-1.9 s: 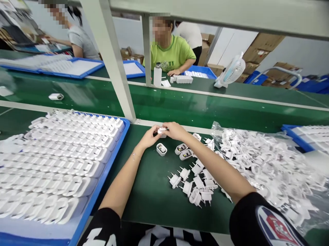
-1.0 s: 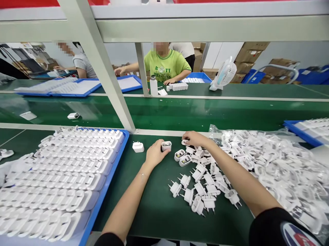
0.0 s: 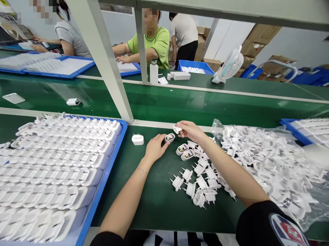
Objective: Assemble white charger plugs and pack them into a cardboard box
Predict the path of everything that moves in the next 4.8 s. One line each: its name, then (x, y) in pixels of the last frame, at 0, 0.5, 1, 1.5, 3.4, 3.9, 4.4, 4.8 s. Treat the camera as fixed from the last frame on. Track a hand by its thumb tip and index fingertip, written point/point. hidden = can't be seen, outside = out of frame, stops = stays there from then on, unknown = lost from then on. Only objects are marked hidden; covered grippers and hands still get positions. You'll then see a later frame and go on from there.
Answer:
white charger housing: (170, 138) (169, 139) (170, 140) (170, 140) outside outside stops
white two-pin charger cap: (177, 129) (171, 133) (170, 136) (170, 136) outside outside stops
left hand: (169, 142)/(168, 137) (168, 142)/(168, 139) (168, 143)/(169, 137) (169, 140)/(169, 137) outside unknown
right hand: (176, 124)/(176, 127) (173, 135)/(170, 134) (172, 135)/(169, 137) (172, 137)/(172, 137) unknown

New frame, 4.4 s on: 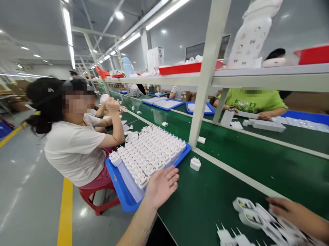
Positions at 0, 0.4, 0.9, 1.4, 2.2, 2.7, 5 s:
white charger housing: (202, 140) (202, 140) (202, 140) (215, 154) (252, 193) (253, 199) hidden
white two-pin charger cap: hidden hidden (281, 204) (315, 198) (271, 175) (255, 179) hidden
left hand: (167, 167)/(175, 166) (202, 212)/(209, 219) (224, 160)/(221, 155) (237, 143)/(234, 139) (251, 185)/(254, 180) (252, 187)/(250, 182) (200, 170)/(193, 154)
right hand: (273, 204)/(267, 204) (276, 208)/(268, 201) (284, 215)/(275, 202) (324, 200)/(314, 195) (272, 177)/(270, 174) (258, 180)/(253, 177) (283, 195)/(277, 196)

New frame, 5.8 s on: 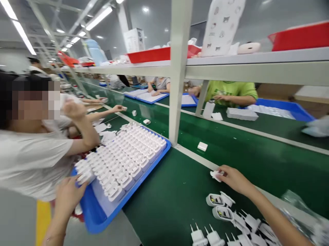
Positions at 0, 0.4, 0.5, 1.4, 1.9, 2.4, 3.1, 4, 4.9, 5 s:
white charger housing: (203, 146) (203, 146) (203, 146) (208, 169) (203, 168) (204, 167) (194, 181) hidden hidden hidden
white two-pin charger cap: (216, 175) (266, 192) (287, 203) (238, 180) (208, 169) (207, 169) (190, 173) hidden hidden hidden
white charger housing: (215, 200) (215, 200) (215, 200) (215, 200) (215, 200) (215, 200) (215, 200) (215, 200) (215, 188) (215, 188)
white two-pin charger cap: hidden hidden hidden hidden hidden hidden hidden (230, 193) (219, 183) (217, 184)
right hand: (217, 175)/(216, 176) (267, 192)/(263, 191) (290, 205)/(284, 203) (237, 179)/(239, 178) (210, 172)/(207, 169) (210, 172)/(209, 173) (230, 191)/(222, 185) (232, 196)/(224, 190) (221, 185)/(218, 182) (219, 186)/(216, 183)

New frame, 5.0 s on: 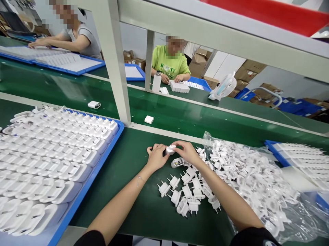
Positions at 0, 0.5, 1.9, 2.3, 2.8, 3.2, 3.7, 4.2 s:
white charger housing: (149, 120) (149, 120) (149, 120) (164, 148) stops
white two-pin charger cap: hidden hidden hidden (189, 153) (170, 140) (164, 144) stops
right hand: (173, 148)/(171, 146) (174, 148)/(173, 148) (191, 153)/(190, 150) (190, 153)/(186, 152) (171, 140)/(172, 137) (166, 144)/(163, 142) (166, 146)/(165, 145) (165, 144)/(162, 141)

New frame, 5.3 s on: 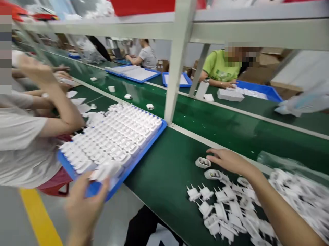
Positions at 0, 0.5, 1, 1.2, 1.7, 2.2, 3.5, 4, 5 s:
white charger housing: (203, 163) (203, 163) (203, 163) (203, 163) (202, 160) (203, 160) (200, 155) stops
white two-pin charger cap: hidden hidden (230, 170) (228, 163) (205, 158) (204, 157) (200, 152) stops
white charger housing: (213, 174) (213, 174) (213, 174) (213, 174) (213, 174) (213, 174) (222, 179) (213, 172) (214, 173)
white two-pin charger cap: hidden hidden hidden hidden hidden hidden (232, 174) (218, 169) (216, 170)
right hand: (206, 156)/(205, 153) (238, 179)/(226, 168) (229, 174)/(230, 171) (228, 164)/(229, 165) (208, 159)/(205, 158) (207, 159)/(205, 158) (234, 178)/(234, 170) (223, 170)/(217, 166) (221, 172)/(219, 173)

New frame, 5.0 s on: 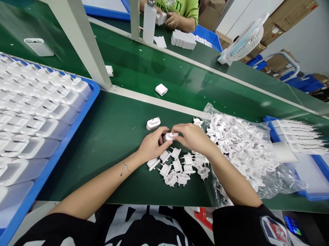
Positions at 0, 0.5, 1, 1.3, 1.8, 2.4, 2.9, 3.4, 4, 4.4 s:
white charger housing: (153, 124) (153, 124) (151, 118) (134, 117) stops
white two-pin charger cap: (153, 121) (153, 121) (151, 115) (134, 114) stops
white charger housing: (169, 139) (169, 143) (150, 127) (136, 126) (132, 129) stops
white two-pin charger cap: (171, 135) (170, 141) (150, 124) (136, 123) (131, 126) stops
white charger housing: (161, 90) (161, 90) (173, 97) (171, 132) (174, 132) (171, 135) (172, 135) (145, 131) stops
white two-pin charger cap: hidden hidden hidden hidden hidden (173, 131) (173, 132) (146, 127) stops
white charger housing: (109, 71) (109, 71) (109, 71) (109, 71) (109, 71) (109, 71) (109, 71) (109, 71) (178, 108) (184, 137)
left hand: (170, 141)/(170, 135) (166, 144)/(166, 138) (155, 129)/(151, 110) (142, 128)/(129, 107) (172, 137)/(175, 129) (170, 137)/(171, 133) (170, 133)/(171, 134) (135, 151)/(133, 136) (164, 146)/(169, 131) (176, 136)/(181, 123)
right hand: (176, 136)/(174, 137) (173, 140)/(170, 133) (173, 101)/(173, 97) (166, 134)/(171, 128) (188, 145)/(183, 140) (176, 133)/(173, 132) (174, 133)/(176, 134) (161, 128)/(158, 118) (175, 111)/(175, 108) (193, 133)/(187, 125)

